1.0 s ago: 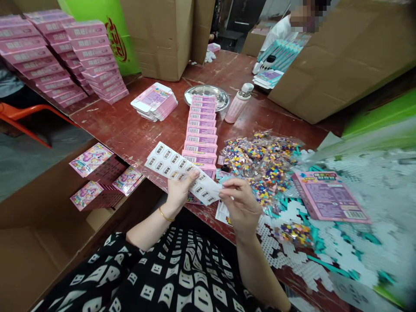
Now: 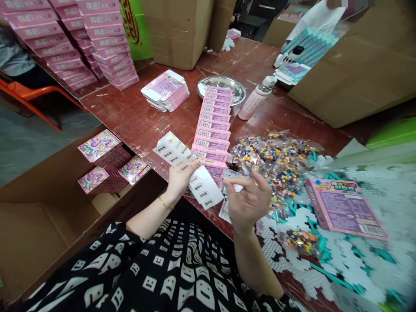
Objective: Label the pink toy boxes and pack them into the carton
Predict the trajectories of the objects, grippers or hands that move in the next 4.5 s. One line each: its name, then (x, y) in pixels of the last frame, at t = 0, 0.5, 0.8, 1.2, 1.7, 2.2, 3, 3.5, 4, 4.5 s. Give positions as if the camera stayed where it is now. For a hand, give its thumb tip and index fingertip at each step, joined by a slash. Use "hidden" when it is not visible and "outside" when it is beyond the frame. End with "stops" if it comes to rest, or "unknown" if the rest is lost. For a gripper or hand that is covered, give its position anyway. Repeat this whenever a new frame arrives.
white sticker sheet: (188, 171) (186, 179) (186, 180) (186, 180) (187, 177) (191, 178) (188, 171) (192, 171) (192, 178) (190, 184)
left hand: (198, 163)/(196, 158) (192, 176)/(192, 173) (193, 175)/(194, 173) (192, 175)/(194, 171) (192, 166)/(190, 163) (191, 163)/(190, 162) (189, 155)/(187, 155) (191, 156)/(189, 156) (189, 155)/(189, 156) (187, 153)/(189, 157)
right hand: (228, 179)/(250, 167) (207, 162)/(206, 148) (214, 151)/(215, 151) (215, 146)/(219, 136) (206, 176)/(204, 177) (214, 163)/(227, 153) (215, 130)/(218, 130) (195, 165)/(200, 171) (201, 166)/(203, 157) (197, 171)/(197, 162)

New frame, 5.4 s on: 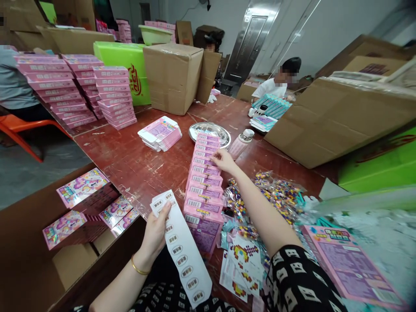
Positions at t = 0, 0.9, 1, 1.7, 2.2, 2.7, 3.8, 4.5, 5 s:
white sticker sheet: (181, 248) (201, 251) (202, 257) (200, 259) (198, 245) (125, 216) (146, 207) (169, 223) (200, 240)
left hand: (173, 202)/(173, 207) (196, 218)/(196, 218) (197, 218)/(196, 220) (188, 212)/(192, 214) (197, 223)/(194, 213) (132, 200)/(122, 199) (145, 184)/(139, 186) (151, 198)/(148, 195) (159, 212)/(155, 213)
right hand: (210, 157)/(213, 157) (196, 229)/(198, 231) (199, 229)/(201, 220) (205, 228)/(203, 226) (200, 213)/(203, 202) (223, 155)/(229, 145) (208, 146)/(209, 141) (191, 233)/(193, 228) (244, 240)/(238, 238)

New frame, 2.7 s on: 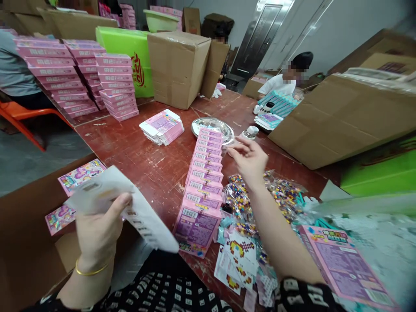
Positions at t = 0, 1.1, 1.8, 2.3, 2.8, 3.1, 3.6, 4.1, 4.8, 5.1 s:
white sticker sheet: (124, 206) (145, 199) (167, 216) (198, 233) (180, 227) (160, 213) (160, 208) (155, 195) (149, 171) (153, 170)
left hand: (130, 191)/(121, 189) (145, 176)/(139, 178) (150, 190)/(147, 187) (158, 204)/(154, 205) (139, 246)/(169, 210) (178, 214)/(169, 202) (180, 207)/(171, 202) (177, 194)/(170, 191) (162, 170)/(156, 168) (164, 170)/(159, 168)
right hand: (226, 151)/(232, 141) (210, 141)/(211, 136) (189, 227)/(191, 222) (241, 235)/(236, 234) (228, 233)/(220, 244) (198, 232)/(197, 234) (203, 225)/(200, 231) (200, 210)/(206, 194) (210, 133)/(215, 126) (216, 129)/(217, 128)

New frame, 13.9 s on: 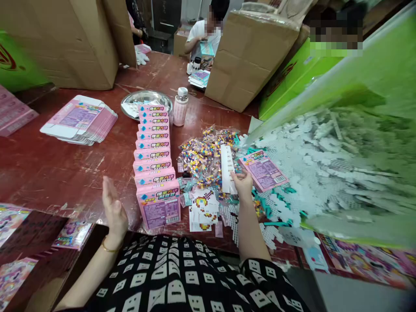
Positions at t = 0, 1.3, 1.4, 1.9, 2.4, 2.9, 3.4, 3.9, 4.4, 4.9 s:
white sticker sheet: (228, 169) (158, 209) (161, 206) (156, 209) (150, 206) (156, 233) (158, 226) (160, 224) (156, 217) (151, 213)
left hand: (121, 202)/(105, 181) (148, 197)/(142, 194) (147, 195)/(143, 195) (147, 194)/(146, 191) (147, 192)/(148, 191) (158, 220)/(160, 217) (157, 216)/(160, 213) (157, 211)/(159, 206) (151, 207)/(150, 206) (145, 203)/(146, 204)
right hand: (233, 167)/(238, 166) (188, 188)/(185, 183) (191, 188)/(185, 187) (185, 194)/(181, 173) (187, 195)/(180, 188) (160, 187)/(148, 173) (156, 177)/(148, 168) (155, 175)/(155, 171) (173, 206)/(179, 206) (176, 195)/(174, 194)

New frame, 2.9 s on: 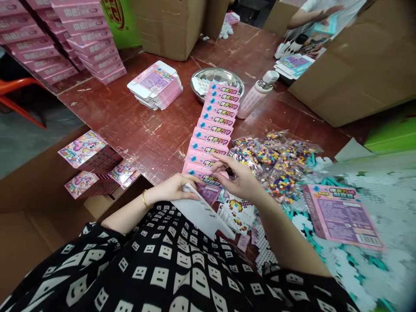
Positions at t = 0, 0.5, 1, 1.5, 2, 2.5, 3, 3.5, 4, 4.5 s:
white sticker sheet: (202, 212) (205, 208) (207, 206) (213, 200) (213, 194) (209, 197) (207, 198) (209, 210) (211, 202) (208, 202)
left hand: (199, 201)/(200, 199) (200, 196)/(201, 195) (201, 192)/(201, 188) (201, 186)/(198, 184) (199, 180)/(197, 181) (198, 178)/(192, 180) (198, 177)/(190, 182) (190, 179)/(186, 180) stops
right hand: (216, 172)/(210, 153) (213, 160)/(210, 148) (208, 157)/(209, 153) (223, 197)/(228, 200) (231, 188)/(229, 186) (229, 187)/(224, 191) (227, 186)/(231, 168) (209, 145)/(213, 128) (213, 134)/(218, 134) (213, 135)/(216, 136)

